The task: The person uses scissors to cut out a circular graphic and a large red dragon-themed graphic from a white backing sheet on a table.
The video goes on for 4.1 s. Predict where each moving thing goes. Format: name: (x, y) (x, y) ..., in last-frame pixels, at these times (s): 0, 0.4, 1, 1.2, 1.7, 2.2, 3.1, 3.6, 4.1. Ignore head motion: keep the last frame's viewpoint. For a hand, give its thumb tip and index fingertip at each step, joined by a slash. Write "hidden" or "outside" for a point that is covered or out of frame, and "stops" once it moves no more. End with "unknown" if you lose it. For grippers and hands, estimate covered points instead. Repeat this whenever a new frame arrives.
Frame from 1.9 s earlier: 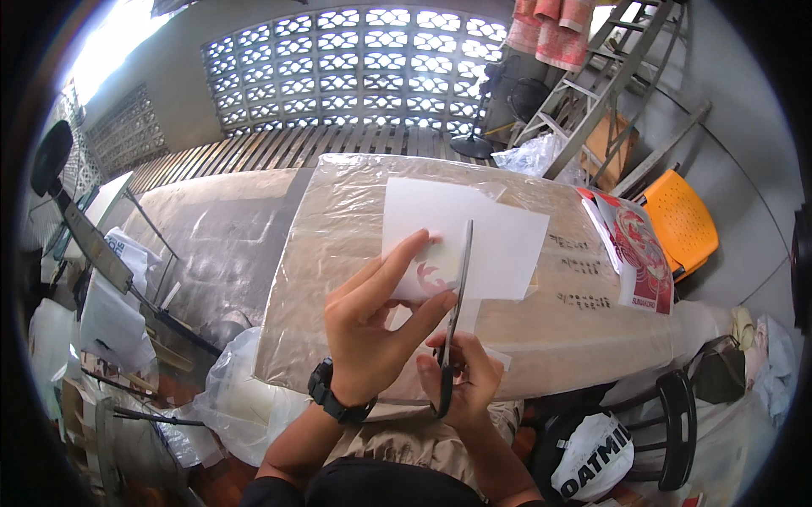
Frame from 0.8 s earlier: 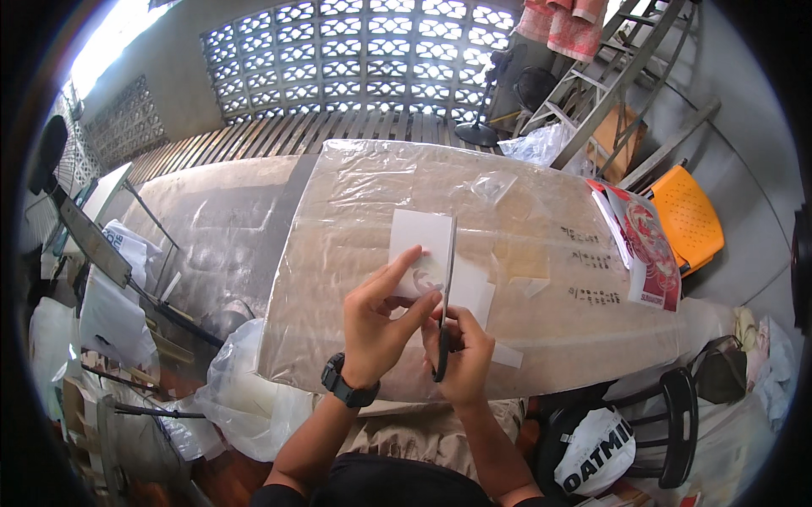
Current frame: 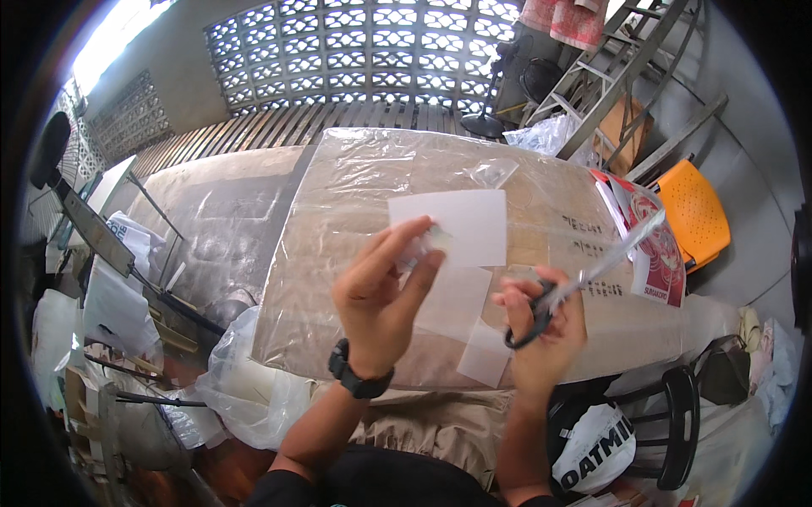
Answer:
black-handled scissors: (558, 294) (497, 303) (447, 349) (451, 340) (455, 344) (453, 346) (468, 349) (461, 343) (460, 333)
white paper with small round red graphic: (447, 232) (392, 215) (429, 223) (446, 230) (451, 246) (446, 257) (472, 262) (464, 259) (463, 266)
left hand: (431, 268)/(417, 221) (388, 256)/(362, 206) (420, 267)/(404, 202) (435, 268)/(419, 201) (443, 289)/(426, 221) (442, 309)/(412, 227) (462, 300)/(451, 231) (455, 297)/(441, 232) (453, 301)/(445, 242)
right hand: (506, 293)/(532, 270) (486, 331)/(504, 304) (421, 423)/(425, 349) (407, 381)/(428, 342) (412, 376)/(423, 340) (411, 378)/(426, 354) (427, 378)/(442, 360) (425, 375)/(440, 360) (425, 363)/(440, 349)

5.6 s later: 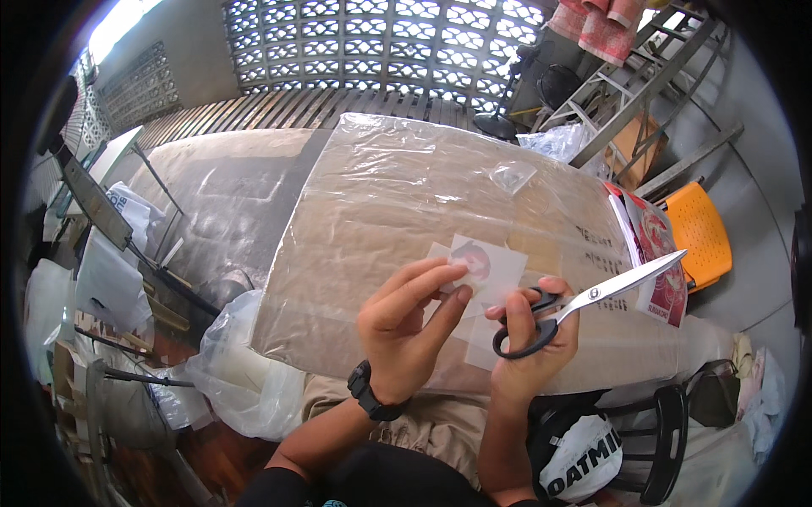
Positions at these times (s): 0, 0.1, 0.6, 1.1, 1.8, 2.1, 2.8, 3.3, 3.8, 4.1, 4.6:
black-handled scissors: (568, 308) (565, 313) (465, 340) (473, 341) (473, 332) (473, 328) (471, 323) (552, 299) (555, 301) (484, 337) (467, 338)
white paper with small round red graphic: (483, 267) (480, 260) (483, 230) (492, 245) (493, 240) (491, 238) (481, 242) (479, 261) (474, 265) (460, 231) (470, 237)
left hand: (462, 298)/(457, 260) (454, 289)/(448, 254) (465, 271)/(451, 221) (476, 287)/(462, 228) (477, 282)/(466, 228) (478, 281)/(466, 226) (475, 283)/(464, 232) (462, 290)/(448, 216) (463, 287)/(463, 254) (452, 265)/(442, 217) (470, 275)/(453, 219)
right hand: (511, 300)/(540, 285) (504, 311)/(533, 292) (423, 372)/(436, 346) (428, 367)/(445, 343) (432, 355)/(449, 339) (433, 354)/(448, 340) (439, 345)/(450, 329) (497, 300)/(520, 275) (490, 303)/(516, 281) (433, 370)/(455, 337) (422, 365)/(440, 335)

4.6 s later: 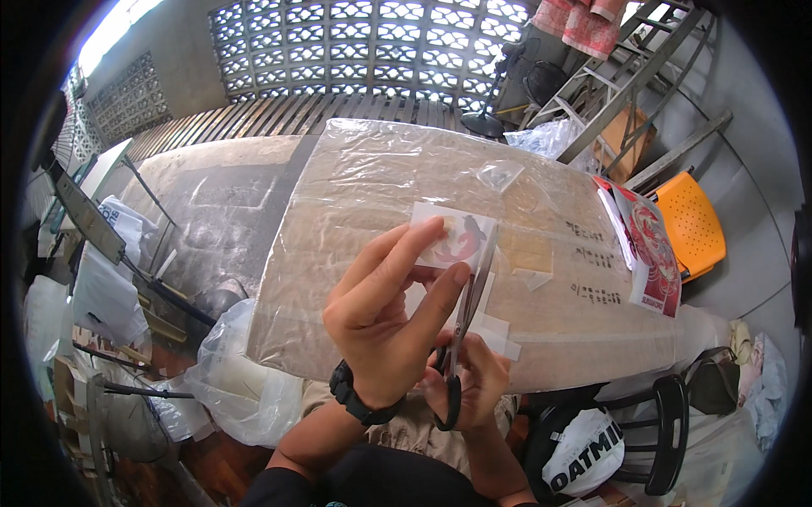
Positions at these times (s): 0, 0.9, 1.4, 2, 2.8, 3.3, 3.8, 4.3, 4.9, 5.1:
black-handled scissors: (458, 338) (548, 286) (497, 325) (456, 335) (462, 335) (461, 334) (467, 332) (483, 323) (467, 325) (467, 326)
white paper with small round red graphic: (454, 238) (459, 284) (447, 233) (443, 234) (454, 238) (454, 237) (457, 240) (452, 239) (454, 256) (453, 257)
left hand: (456, 276)/(437, 221) (460, 300)/(462, 268) (449, 268)/(436, 216) (452, 269)/(433, 211) (462, 274)/(442, 216) (463, 274)/(442, 216) (464, 276)/(452, 220) (459, 273)/(444, 219) (463, 288)/(450, 234) (461, 288)/(449, 237)
right hand: (414, 367)/(431, 337) (478, 309)/(509, 262) (442, 363)/(460, 320) (413, 362)/(430, 337) (420, 360)/(433, 342) (420, 358)/(433, 342) (425, 354)/(439, 339) (440, 348)/(453, 333) (426, 355)/(440, 336) (425, 356)/(441, 338)

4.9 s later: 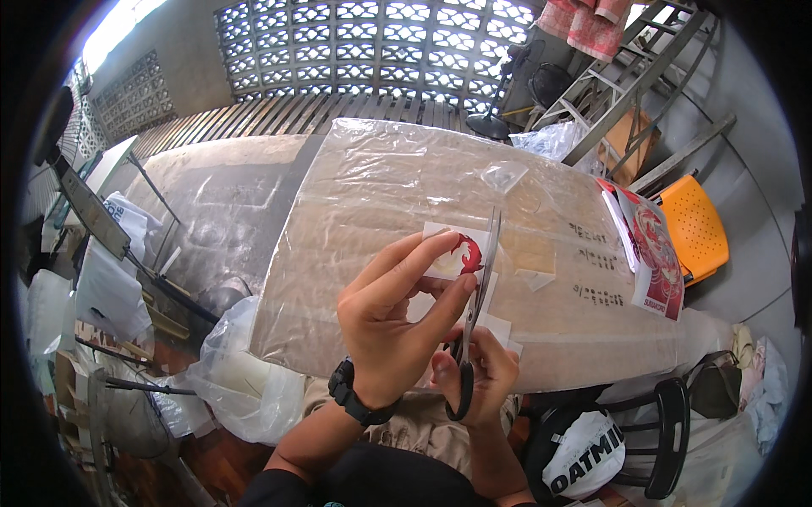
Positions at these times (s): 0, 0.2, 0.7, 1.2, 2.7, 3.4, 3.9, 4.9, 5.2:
black-handled scissors: (469, 323) (469, 324) (470, 333) (468, 334) (470, 331) (505, 316) (523, 296) (528, 305) (528, 308)
white paper with small round red graphic: (457, 253) (457, 254) (461, 259) (455, 259) (456, 257) (444, 258) (435, 239) (487, 292) (515, 292)
left hand: (465, 286)/(453, 232) (464, 285)/(453, 235) (464, 290)/(455, 241) (464, 290)/(451, 238) (464, 286)/(451, 238) (453, 285)/(374, 198) (434, 264)/(421, 210) (486, 298)/(489, 289) (497, 311)/(500, 290)
right hand: (428, 353)/(443, 334) (428, 354)/(444, 336) (428, 362)/(444, 346) (430, 359)/(443, 346) (430, 356)/(443, 344) (470, 338)/(475, 326) (500, 312)/(525, 287) (542, 316)/(550, 299) (534, 298)/(531, 292)

